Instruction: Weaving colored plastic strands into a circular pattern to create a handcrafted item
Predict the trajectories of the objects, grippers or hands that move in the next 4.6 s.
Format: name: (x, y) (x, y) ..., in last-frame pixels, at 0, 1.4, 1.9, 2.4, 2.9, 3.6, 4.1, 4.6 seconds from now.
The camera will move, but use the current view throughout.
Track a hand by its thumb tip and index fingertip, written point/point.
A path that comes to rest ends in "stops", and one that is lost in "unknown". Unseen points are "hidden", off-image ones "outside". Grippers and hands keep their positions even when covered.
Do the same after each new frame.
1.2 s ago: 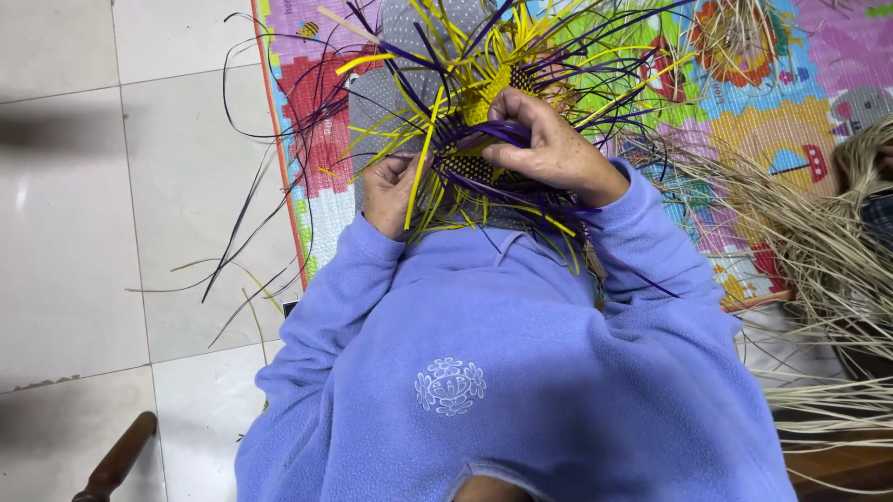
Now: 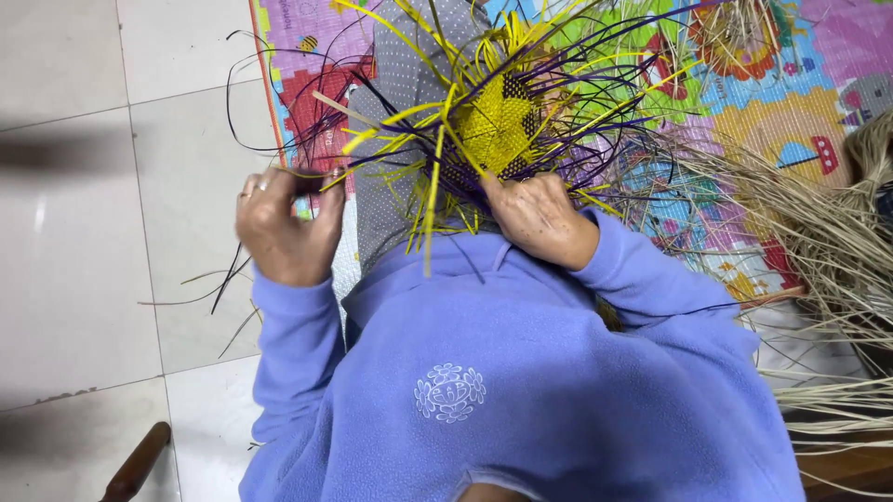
yellow and purple woven piece: (497, 128) (496, 135) (486, 107) (485, 97) (488, 129) (473, 130) (459, 129) (443, 136)
left hand: (343, 180)/(331, 184) (428, 178)/(408, 163) (458, 141)/(449, 167) (450, 147)/(450, 143) (463, 174)/(445, 168) (429, 185)/(423, 166) (424, 158)/(412, 161) (407, 163)/(406, 160)
right hand: (494, 198)/(495, 192) (491, 204)/(493, 198) (503, 181)/(494, 169) (468, 141)/(460, 120) (464, 171)/(450, 160) (445, 180)/(436, 175) (463, 180)/(448, 183) (390, 240)/(370, 233)

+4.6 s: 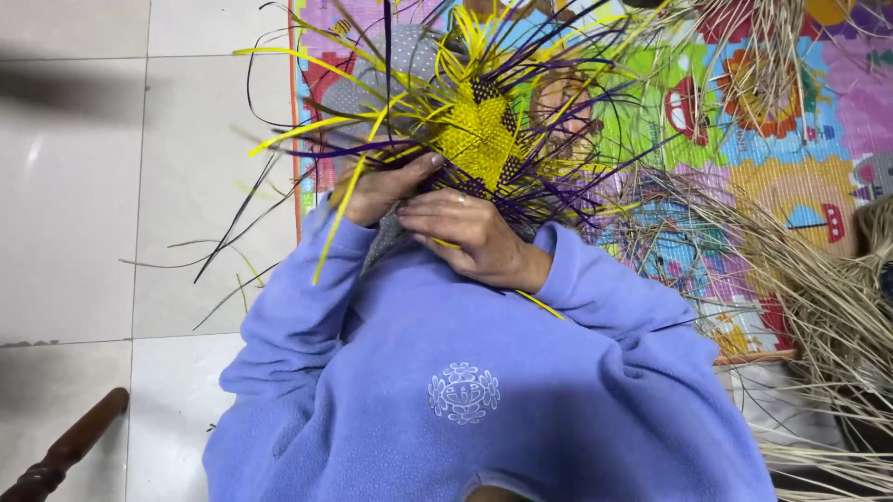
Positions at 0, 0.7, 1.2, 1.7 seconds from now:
yellow and purple woven piece: (479, 137) (494, 130) (496, 131) (490, 126)
left hand: (436, 159)/(433, 156) (444, 151)/(436, 147) (453, 147)/(443, 138) (439, 164)/(429, 155)
right hand: (415, 232)/(397, 223) (413, 220)/(397, 214) (412, 217)/(400, 216) (482, 185)/(471, 174)

